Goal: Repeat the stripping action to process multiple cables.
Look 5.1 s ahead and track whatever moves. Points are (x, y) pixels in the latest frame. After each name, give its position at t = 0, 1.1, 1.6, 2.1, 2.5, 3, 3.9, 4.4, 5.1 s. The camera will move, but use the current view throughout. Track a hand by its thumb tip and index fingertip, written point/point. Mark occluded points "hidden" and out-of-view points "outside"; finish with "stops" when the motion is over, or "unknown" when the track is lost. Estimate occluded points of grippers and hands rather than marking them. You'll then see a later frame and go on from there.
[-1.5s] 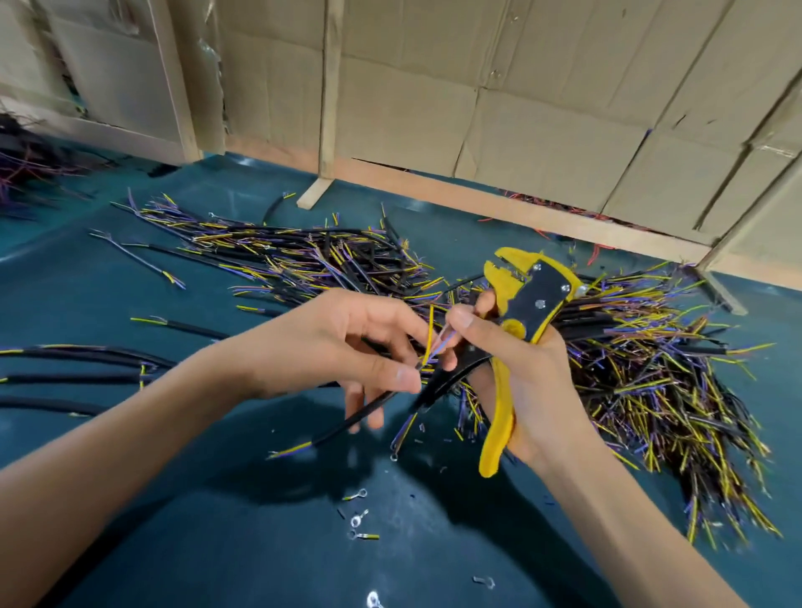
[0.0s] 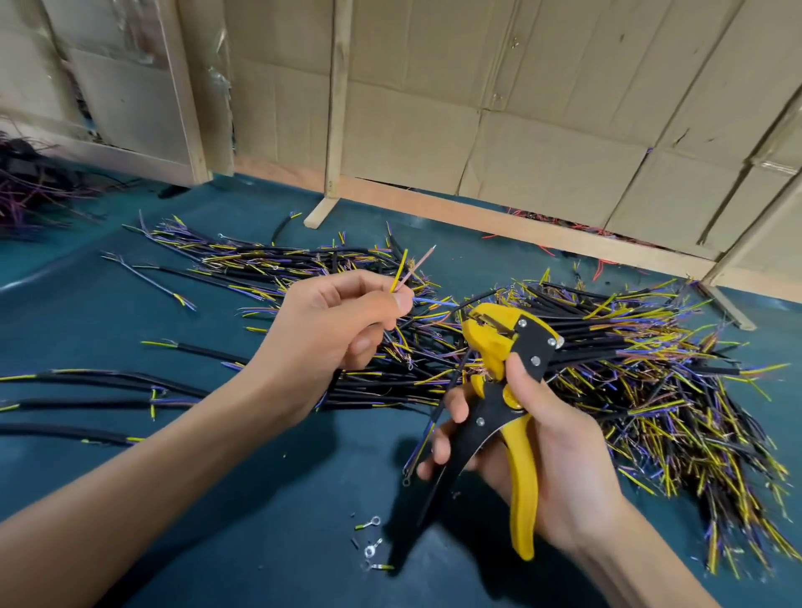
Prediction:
yellow and black wire stripper: (504, 395) (506, 405) (505, 407) (501, 414) (497, 421) (512, 416) (498, 420) (494, 427) (509, 408)
short black cable with coloured wires: (370, 326) (393, 335) (394, 332) (392, 344) (393, 346) (396, 341) (388, 356) (400, 357) (380, 304)
left hand: (407, 303)/(402, 310) (425, 328)/(430, 330) (419, 330)/(424, 340) (433, 346)/(433, 354) (429, 349)/(429, 357) (431, 348)/(426, 353) (405, 347)/(399, 351) (390, 341)/(384, 354) (407, 301)/(409, 308)
right hand: (494, 359)/(463, 365) (466, 405)/(443, 418) (460, 409)/(438, 423) (449, 418)/(439, 436) (443, 428)/(450, 450) (457, 427)/(467, 453) (447, 435)/(438, 439) (436, 449)/(432, 447) (479, 421)/(438, 409)

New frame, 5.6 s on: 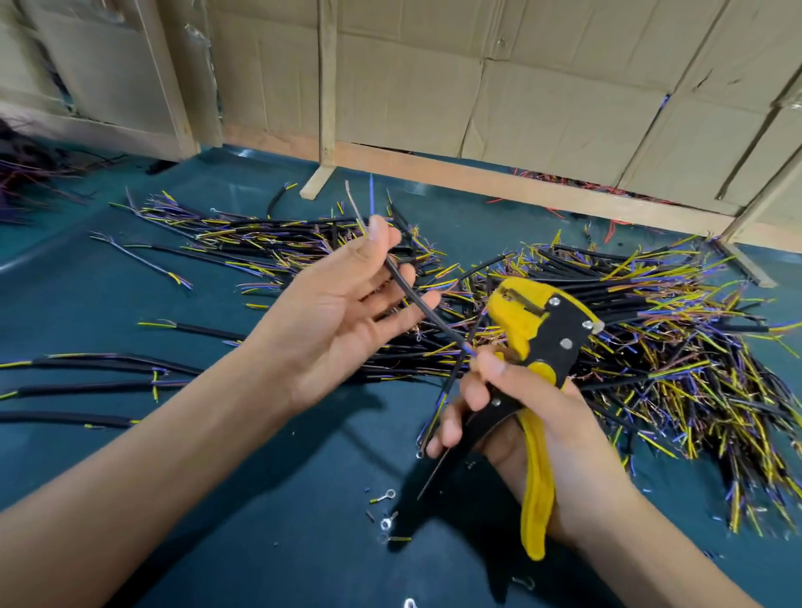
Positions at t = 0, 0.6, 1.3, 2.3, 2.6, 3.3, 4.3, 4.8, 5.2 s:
yellow and black wire stripper: (535, 370) (628, 355) (594, 362) (568, 369) (560, 310) (522, 326) (524, 328) (519, 333) (516, 333)
short black cable with coloured wires: (416, 298) (567, 287) (567, 287) hidden hidden hidden hidden hidden hidden
short black cable with coloured wires: hidden hidden hidden (425, 267) (428, 247) hidden hidden hidden hidden
short black cable with coloured wires: (213, 332) (216, 333) (218, 333) (248, 344) (272, 338) (343, 319) (451, 299) hidden hidden
left hand: (392, 228)/(413, 246) (351, 392)/(346, 339) (331, 371)/(345, 348) (411, 273)/(414, 276) (314, 407)/(325, 353) (386, 229)/(383, 200) (413, 357)/(417, 354) (320, 389)/(304, 346) (300, 392)/(349, 364)
right hand: (471, 362)/(473, 379) (567, 323)/(581, 334) (543, 338)/(549, 343) (495, 365)/(502, 354) (488, 315)/(505, 306) (462, 324)/(464, 327) (458, 327)/(468, 317) (455, 330)/(466, 324) (456, 332)/(463, 323)

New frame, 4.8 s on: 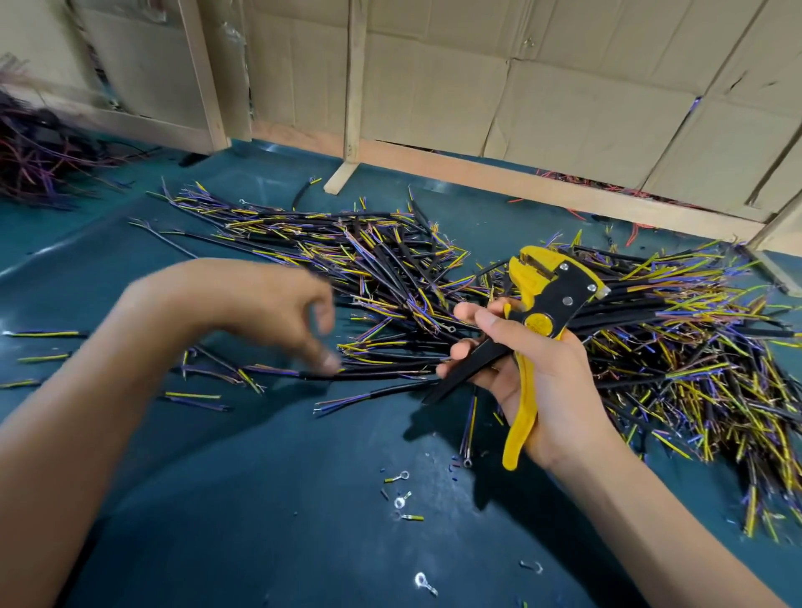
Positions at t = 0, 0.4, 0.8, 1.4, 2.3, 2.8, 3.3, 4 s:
yellow and black wire stripper: (536, 326) (533, 325) (525, 331) (491, 354) (532, 332) (524, 330) (557, 318) (549, 321)
short black cable with coloured wires: hidden hidden hidden hidden (400, 222) (439, 226) (430, 246) (422, 257)
left hand: (339, 374)/(325, 332) (321, 375)/(368, 351) (376, 283)/(384, 261) (309, 422)/(318, 403) (417, 239)/(417, 247) (457, 296)/(458, 262) (463, 308)/(467, 309) (462, 294)/(446, 313)
right hand: (473, 321)/(484, 316) (474, 323)/(481, 315) (465, 324)/(471, 322) (428, 367)/(436, 353) (468, 322)/(470, 317) (451, 336)/(467, 319) (488, 309)/(505, 296) (477, 320)/(495, 305)

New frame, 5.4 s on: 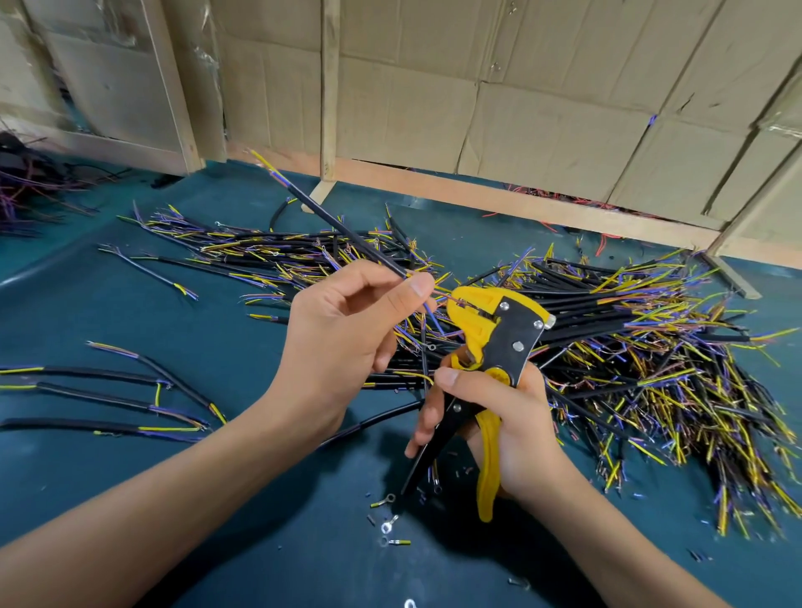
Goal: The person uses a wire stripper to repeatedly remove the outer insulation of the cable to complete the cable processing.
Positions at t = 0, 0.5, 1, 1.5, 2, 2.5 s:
yellow and black wire stripper: (494, 374) (495, 373) (488, 379) (491, 379) (501, 362) (477, 373)
short black cable with coloured wires: (351, 234) (328, 249) (322, 276) (335, 281) (337, 276) (425, 203)
left hand: (422, 276)/(410, 302) (398, 260)/(391, 280) (419, 274)/(412, 284) (428, 288)/(418, 294) (396, 270)/(396, 291) (428, 228)/(406, 270)
right hand: (432, 376)/(438, 395) (440, 370)/(442, 392) (432, 373)/(439, 392) (431, 374)/(438, 397) (440, 352)/(434, 337) (455, 396)/(460, 336)

